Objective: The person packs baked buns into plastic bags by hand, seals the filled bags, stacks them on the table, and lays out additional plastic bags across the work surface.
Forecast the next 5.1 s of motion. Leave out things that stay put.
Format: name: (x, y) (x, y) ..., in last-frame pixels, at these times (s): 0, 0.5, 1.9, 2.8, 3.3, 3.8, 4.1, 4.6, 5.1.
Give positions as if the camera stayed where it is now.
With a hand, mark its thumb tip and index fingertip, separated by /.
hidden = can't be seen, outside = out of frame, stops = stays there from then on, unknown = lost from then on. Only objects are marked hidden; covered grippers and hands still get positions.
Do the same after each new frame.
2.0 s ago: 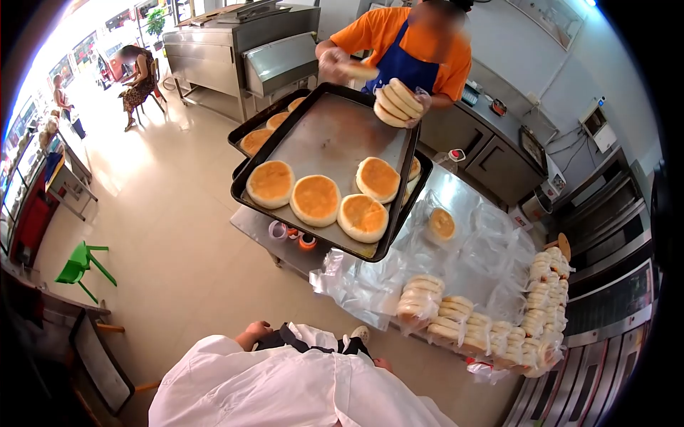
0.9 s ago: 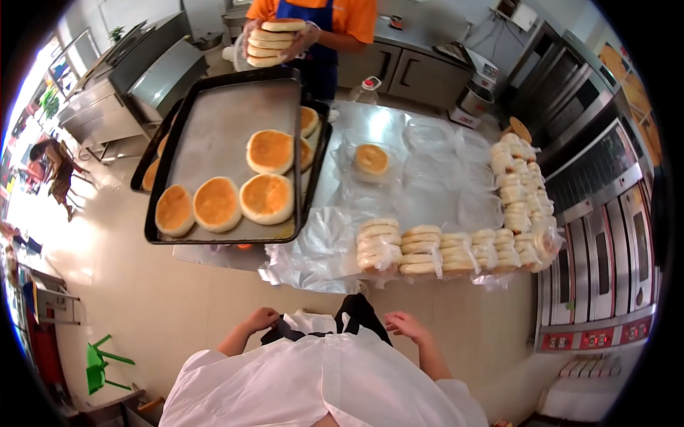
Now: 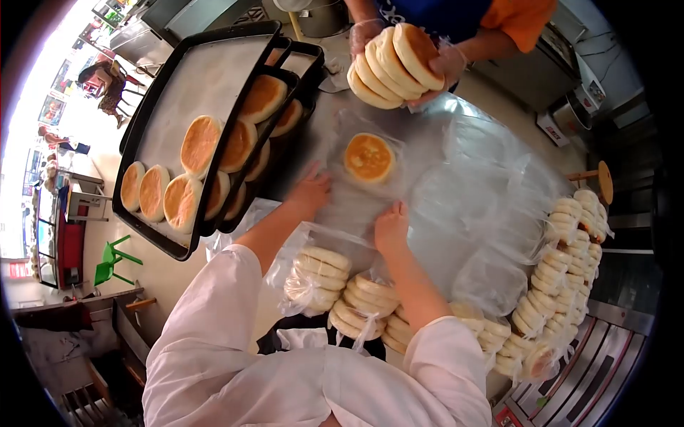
clear plastic bag for a stack of buns: (352, 210) (348, 227) (352, 223) (321, 246) (323, 244) (314, 241) (320, 241) (317, 226) (319, 226)
left hand: (314, 201)/(322, 193) (312, 203)/(304, 187) (317, 229)/(327, 220) (339, 230)/(349, 225) (333, 226)/(336, 227) (321, 212)/(328, 221) (330, 214)/(332, 217) (319, 221)/(322, 219) (311, 215)/(310, 210)
right hand: (381, 223)/(385, 218) (391, 226)/(400, 225) (376, 228)/(387, 216) (327, 237)/(323, 226) (345, 225)/(348, 224) (339, 229)/(341, 230) (338, 223)/(342, 223) (323, 219)/(323, 197) (329, 223)/(336, 194)

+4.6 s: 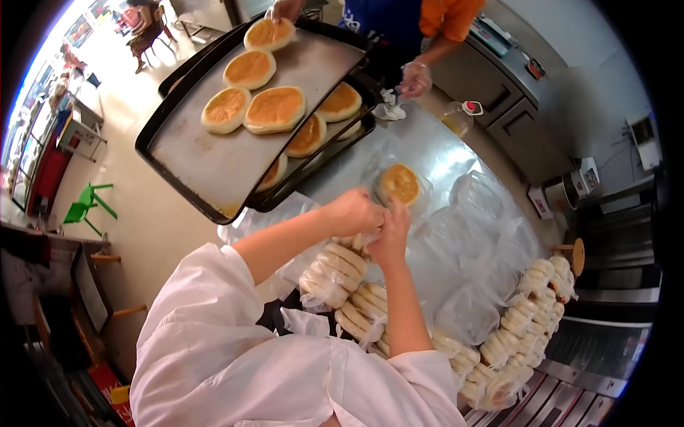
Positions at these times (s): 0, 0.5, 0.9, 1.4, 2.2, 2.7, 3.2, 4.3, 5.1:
clear plastic bag for a stack of buns: (361, 230) (367, 229) (372, 227) (373, 231) (372, 229) (377, 227) (376, 229) (379, 229) (356, 225)
left hand: (372, 224)/(375, 223) (373, 217)/(376, 213) (350, 225)/(345, 223) (382, 222)/(388, 219) (382, 220)/(379, 221) (384, 237)/(387, 226) (380, 226)/(383, 225) (375, 224)/(379, 213) (375, 239)/(374, 237)
right hand: (372, 224)/(381, 206) (376, 229)/(387, 207) (409, 233)/(407, 236) (414, 228)/(409, 227) (380, 237)/(382, 235) (391, 231)/(390, 229) (383, 236)/(382, 234) (378, 237)/(381, 236) (372, 232)/(382, 228)

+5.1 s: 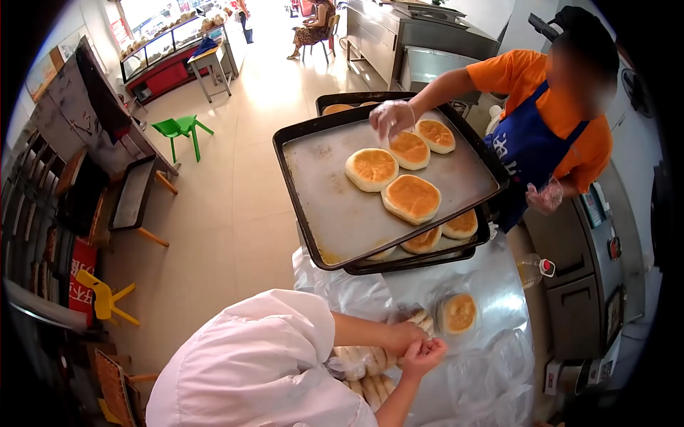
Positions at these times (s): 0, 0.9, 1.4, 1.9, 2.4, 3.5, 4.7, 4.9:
clear plastic bag for a stack of buns: (413, 329) (413, 336) (411, 338) (419, 336) (416, 339) (340, 310) hidden hidden
bundle of flat plastic bags: (342, 288) (342, 288) (342, 288) (342, 288) (342, 288) (318, 295) (368, 357) (394, 384)
left hand: (419, 348)/(418, 345) (426, 346)/(425, 345) (423, 344)/(425, 342) (415, 342)/(414, 339) (424, 327)/(424, 310) (322, 258)/(321, 245) (360, 405)/(384, 387) (382, 420)/(434, 402)
right hand: (423, 342)/(432, 343) (428, 350)/(430, 344) (428, 346)/(427, 343) (427, 349)/(431, 348) (442, 350)/(428, 342) (359, 298)/(367, 291) (318, 387)/(351, 361) (371, 407)/(384, 394)

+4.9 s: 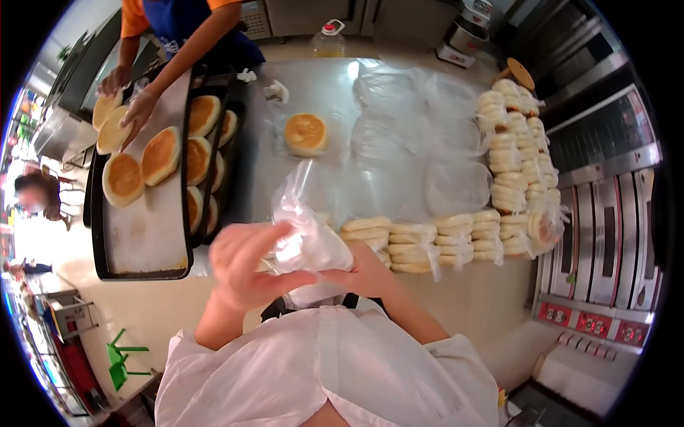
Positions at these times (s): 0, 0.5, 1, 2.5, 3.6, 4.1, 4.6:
bundle of flat plastic bags: (307, 237) (347, 239) (506, 225) (537, 185) stops
empty clear plastic bag: (457, 186) (457, 186) (457, 186) (435, 175) (311, 175) (310, 169) (310, 169)
empty clear plastic bag: (386, 140) (386, 140) (386, 140) (386, 140) (386, 140) (395, 132) (338, 78)
left hand: (317, 275)/(281, 217) (326, 256)/(333, 245) (392, 266)/(394, 250) (401, 186)/(396, 175) (308, 184)/(305, 185) (377, 142)/(376, 139) (301, 94)/(299, 78)
right hand: (325, 270)/(316, 250) (365, 234)/(364, 199) (529, 233)/(534, 221) (464, 188)/(464, 180) (345, 174)/(342, 169) (408, 151)/(404, 139) (367, 96)/(375, 87)

